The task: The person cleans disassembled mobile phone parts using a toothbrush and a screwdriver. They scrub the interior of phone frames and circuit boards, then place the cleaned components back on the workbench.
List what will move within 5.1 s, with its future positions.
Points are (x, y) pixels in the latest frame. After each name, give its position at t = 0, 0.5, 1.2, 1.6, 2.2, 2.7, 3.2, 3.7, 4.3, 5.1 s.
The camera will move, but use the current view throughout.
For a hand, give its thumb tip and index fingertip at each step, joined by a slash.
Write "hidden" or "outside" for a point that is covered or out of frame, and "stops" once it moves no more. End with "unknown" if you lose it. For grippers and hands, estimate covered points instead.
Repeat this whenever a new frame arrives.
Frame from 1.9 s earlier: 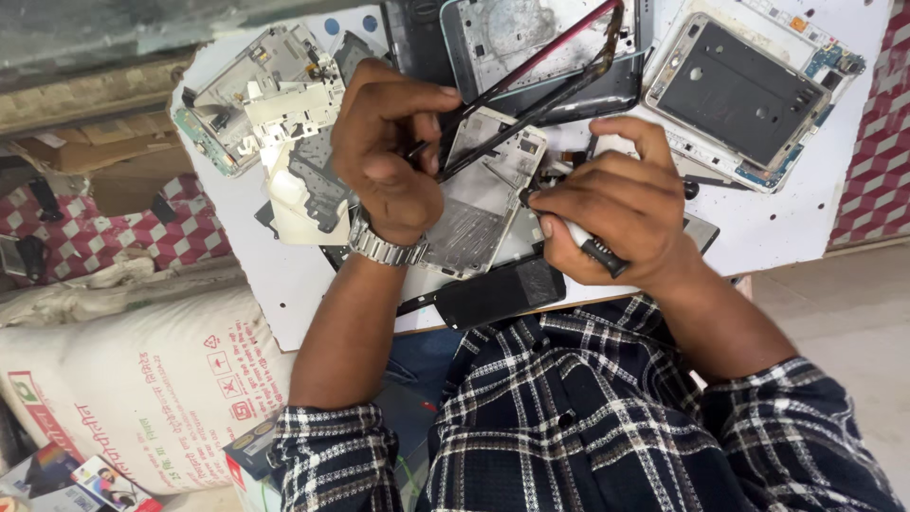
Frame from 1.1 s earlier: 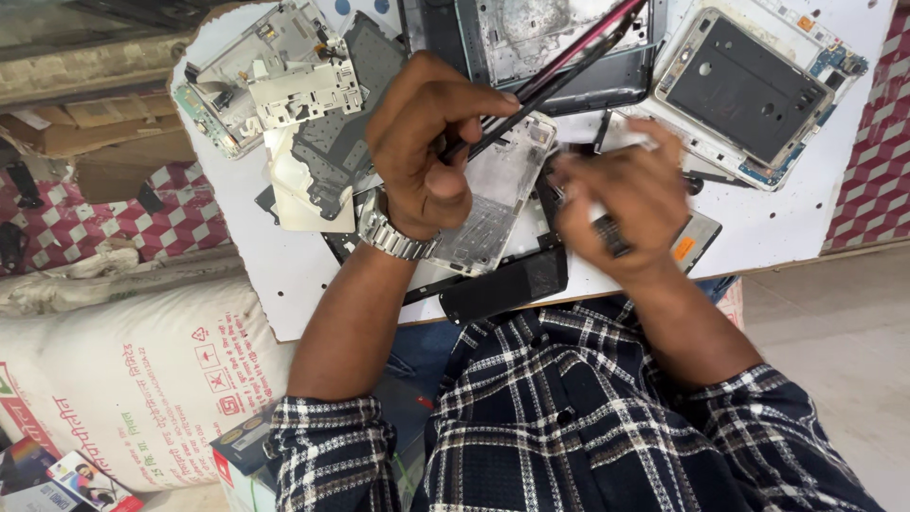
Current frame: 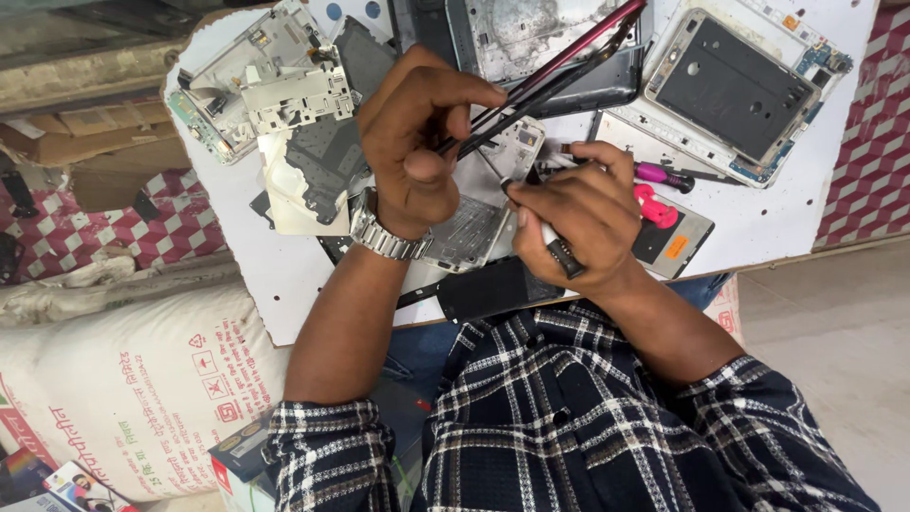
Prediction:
red and black phone frame: (537, 81) (530, 82) (527, 85) (546, 103) (534, 98) (542, 98) (538, 94) (544, 97) (541, 91) (535, 89)
black and white screwdriver: (535, 222) (573, 202) (631, 167) (648, 162) (632, 172) (624, 165) (634, 154) (629, 153) (626, 147) (534, 207)
left hand: (416, 169)/(490, 91) (404, 169)/(484, 92) (456, 125)/(475, 69) (515, 166)/(527, 102) (500, 159)/(516, 88) (504, 164)/(522, 94) (490, 157)/(518, 87) (490, 158)/(523, 94) (466, 135)/(515, 85) (461, 140)/(517, 79)
right hand: (534, 202)/(528, 192) (566, 176)/(553, 172) (625, 143)/(616, 134) (629, 133)/(619, 121) (608, 146)/(596, 136) (608, 138)/(596, 128) (620, 124)/(601, 122) (622, 122)/(608, 122) (620, 114)/(608, 122) (531, 181)/(525, 177)

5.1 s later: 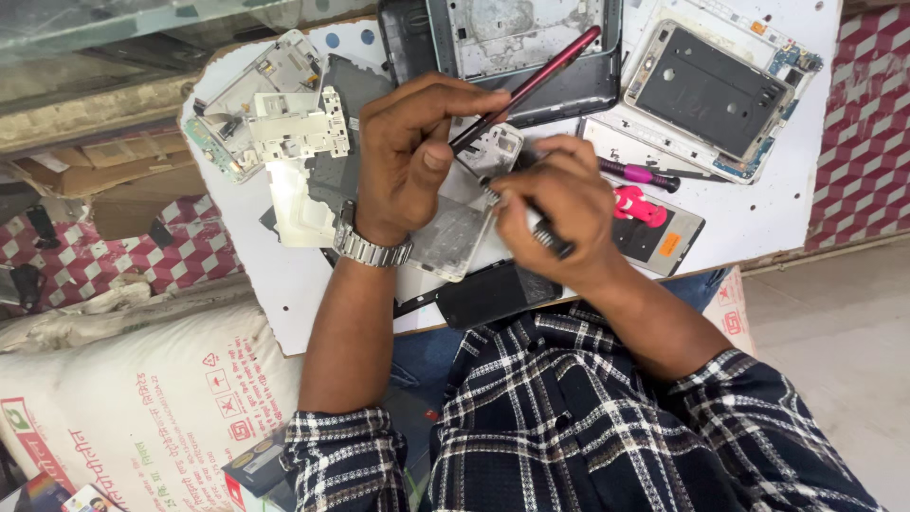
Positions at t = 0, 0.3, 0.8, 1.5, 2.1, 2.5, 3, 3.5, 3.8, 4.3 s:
red and black phone frame: (509, 100) (504, 105) (490, 107) (493, 104) (499, 102) (504, 106) (513, 139) (484, 100) (446, 106) (473, 133)
black and white screwdriver: (519, 210) (516, 209) (683, 147) (665, 73) stops
pink, white and blue toothbrush: (616, 199) (616, 199) (616, 199) (658, 188) (568, 191) (605, 174) (743, 109) (679, 57) (603, 69) (551, 95)
left hand: (441, 148)/(496, 91) (433, 150)/(495, 98) (350, 118)/(456, 70) (369, 79)/(452, 87) (377, 90)/(456, 83) (354, 105)/(450, 92) (362, 98)/(455, 120) (300, 226)/(501, 41) (322, 197)/(477, 10) (350, 252)/(483, 66)
right hand: (517, 187)/(510, 184) (511, 188)/(507, 186) (648, 144)/(677, 124) (627, 188)/(654, 175) (583, 182)/(578, 185) (595, 180)/(592, 165) (649, 148)/(675, 111) (595, 74)/(602, 86) (549, 84)/(567, 73) (510, 118)/(533, 76)

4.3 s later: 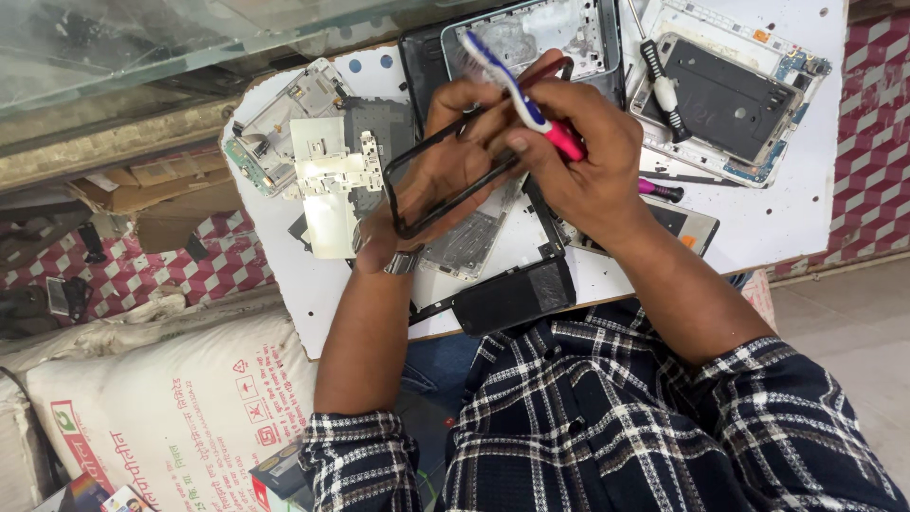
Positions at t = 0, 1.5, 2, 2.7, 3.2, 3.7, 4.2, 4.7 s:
red and black phone frame: (476, 146) (435, 128) (435, 124) (421, 144) (447, 135) (452, 141) (439, 138) (437, 133)
pink, white and blue toothbrush: (526, 107) (538, 165) (528, 134) (565, 149) (535, 193) (542, 169) (531, 178) (522, 181)
left hand: (365, 253)/(483, 88) (322, 237)/(413, 115) (315, 208)/(422, 107) (357, 218)/(418, 127) (460, 115)/(434, 141) (459, 124)/(445, 131) (393, 185)/(433, 126) (336, 236)/(427, 121)
right hand: (512, 133)/(531, 94) (539, 209)/(526, 204) (534, 199)/(501, 171) (582, 178)/(572, 136) (578, 212)/(535, 178) (578, 186)/(535, 164) (567, 192)/(522, 173) (535, 206)/(506, 196)

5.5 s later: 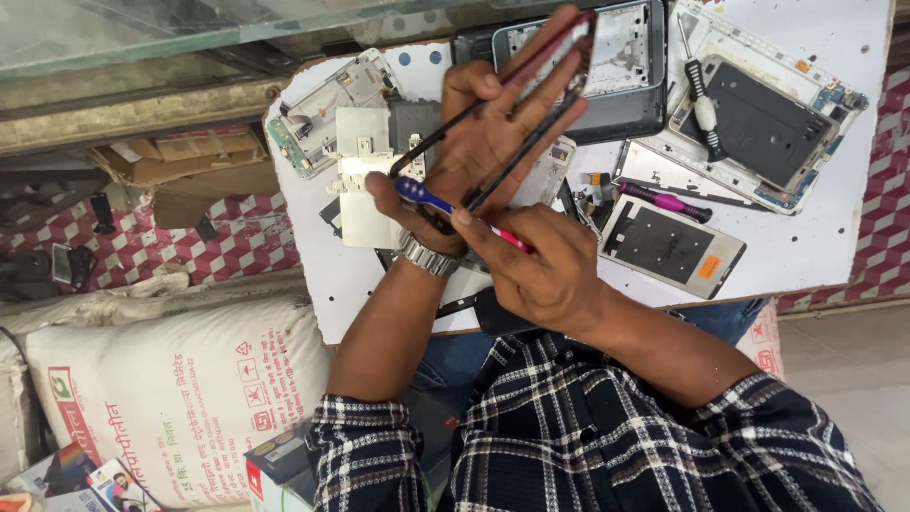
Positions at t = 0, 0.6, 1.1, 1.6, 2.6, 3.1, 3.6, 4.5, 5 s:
red and black phone frame: (498, 118) (494, 120) (496, 125) (513, 132) (529, 136) (519, 129) (506, 125) (495, 121) (510, 122)
pink, white and blue toothbrush: (469, 219) (540, 136) (672, 94) (598, 115) (601, 109) (668, 87) (696, 76) (618, 146) (592, 163)
left hand: (418, 155)/(495, 94) (344, 172)/(497, 32) (340, 165)/(532, 35) (360, 135)/(557, 48) (398, 154)/(571, 64) (379, 156)/(558, 54) (368, 178)/(543, 46) (380, 211)/(519, 54) (409, 234)/(531, 73)
right hand: (496, 240)/(462, 217) (569, 157)/(528, 135) (682, 97)/(639, 84) (621, 109)/(594, 110) (628, 97)/(593, 103) (719, 83)/(668, 89) (727, 95)/(705, 76) (627, 151)/(631, 129) (590, 179)/(576, 176)

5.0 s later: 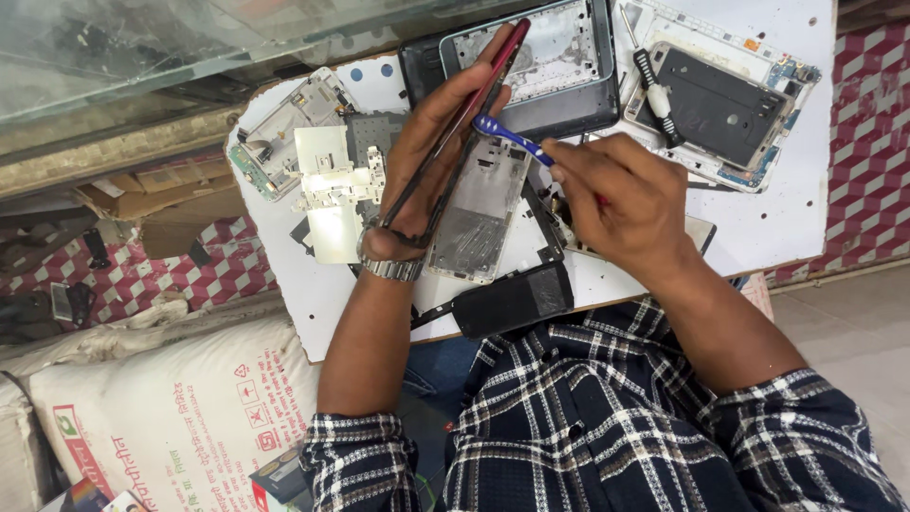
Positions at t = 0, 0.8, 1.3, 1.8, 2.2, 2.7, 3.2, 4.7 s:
red and black phone frame: (455, 131) (443, 133) (424, 132) (425, 150) (414, 151) (412, 153) (423, 154) (421, 142)
pink, white and blue toothbrush: (549, 161) (522, 190) (483, 252) (484, 255) (479, 256) (479, 254) (481, 254) (563, 151)
left hand: (366, 249)/(474, 81) (360, 231)/(466, 58) (383, 191)/(449, 47) (365, 238)/(445, 67) (358, 234)/(432, 64) (358, 234)/(431, 66) (362, 233)/(440, 62) (327, 193)/(430, 82)
right hand: (549, 177)/(534, 175) (536, 190)/(530, 190) (496, 260)/(485, 236) (489, 263)/(477, 240) (486, 263)/(472, 238) (485, 262)/(474, 237) (488, 265)/(477, 239) (553, 185)/(542, 174)

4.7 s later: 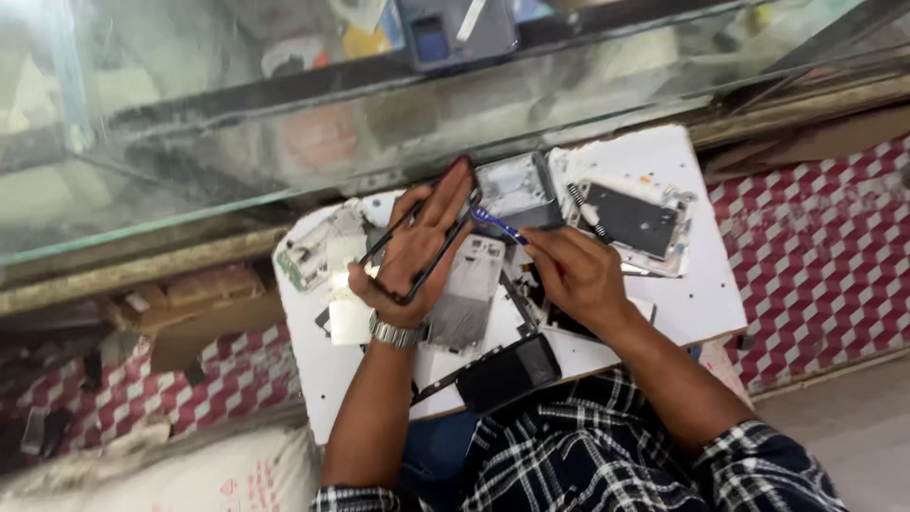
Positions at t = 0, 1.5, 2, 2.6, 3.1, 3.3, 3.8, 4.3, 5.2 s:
red and black phone frame: (419, 232) (427, 240) (426, 239) (423, 238) (434, 225) (435, 230) (442, 231) (450, 236) (469, 245)
pink, white and blue toothbrush: (523, 240) (503, 245) (503, 244) (501, 244) (538, 218) (539, 213) (518, 212) (502, 211) (601, 243)
left hand: (349, 269)/(425, 193) (368, 230)/(438, 187) (366, 231)/(439, 186) (366, 232)/(439, 187) (356, 238)/(446, 180) (358, 240)/(455, 177) (345, 217)/(469, 187) (366, 208)/(468, 194) (390, 205)/(441, 191)
right hand: (518, 266)/(509, 257) (510, 254)/(510, 237) (510, 252)/(510, 235) (510, 254)/(508, 239) (540, 225)/(540, 209) (540, 218)/(540, 204) (526, 217)/(517, 208) (514, 219)/(495, 213) (606, 250)/(611, 234)

